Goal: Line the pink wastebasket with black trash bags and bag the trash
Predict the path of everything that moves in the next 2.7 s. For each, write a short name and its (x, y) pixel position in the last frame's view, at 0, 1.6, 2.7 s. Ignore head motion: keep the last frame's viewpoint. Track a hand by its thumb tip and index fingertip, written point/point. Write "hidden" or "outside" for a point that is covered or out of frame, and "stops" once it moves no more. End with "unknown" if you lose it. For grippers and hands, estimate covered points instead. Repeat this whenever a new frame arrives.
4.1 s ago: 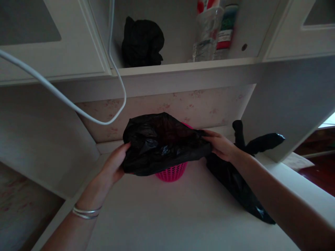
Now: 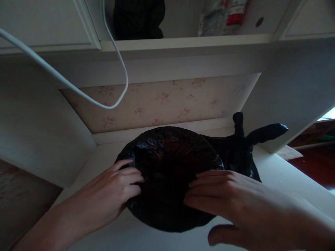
pink perforated wastebasket: (170, 178) (171, 180) (162, 178)
open black trash bag: (170, 178) (169, 178) (161, 177)
left hand: (125, 196)/(145, 205) (163, 215)/(169, 222) (139, 206)/(155, 216)
right hand: (207, 244)/(183, 205) (201, 235)/(192, 215) unknown

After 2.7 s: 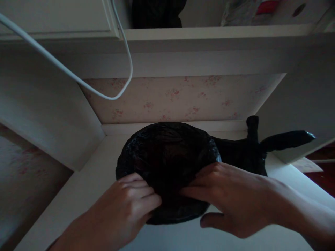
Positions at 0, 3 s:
pink perforated wastebasket: (169, 173) (166, 179)
open black trash bag: (167, 172) (165, 178)
left hand: (145, 197)/(159, 208) (162, 217)/(169, 219)

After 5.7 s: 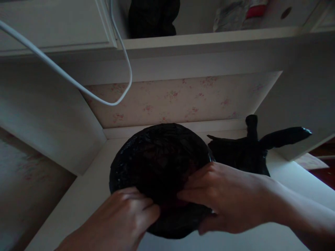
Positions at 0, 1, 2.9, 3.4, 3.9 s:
pink perforated wastebasket: (164, 180) (159, 178) (162, 175) (154, 175) (159, 177)
open black trash bag: (163, 178) (158, 177) (161, 174) (154, 175) (159, 177)
left hand: (132, 216)/(156, 217) (118, 207)/(146, 204) (146, 220)/(161, 229) (167, 232)/(174, 205) (151, 220)/(159, 226)

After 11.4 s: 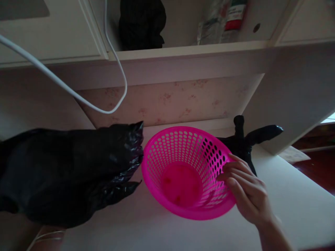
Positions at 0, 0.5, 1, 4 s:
knotted black trash bag: (241, 146) (241, 146) (241, 146) (218, 145)
right hand: (225, 182)/(218, 184) (235, 178)/(227, 171) (154, 228)/(148, 221) (176, 126)/(174, 125)

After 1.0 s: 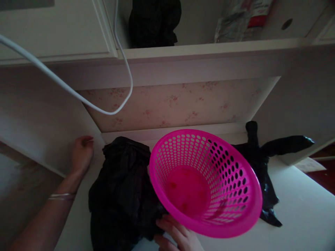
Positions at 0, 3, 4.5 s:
knotted black trash bag: (259, 162) (239, 157) (205, 187)
left hand: (100, 135)/(97, 132) (174, 220)/(184, 204) (183, 165)/(186, 163)
right hand: (160, 244)/(154, 236) (191, 133)/(189, 131) (204, 162)/(188, 161)

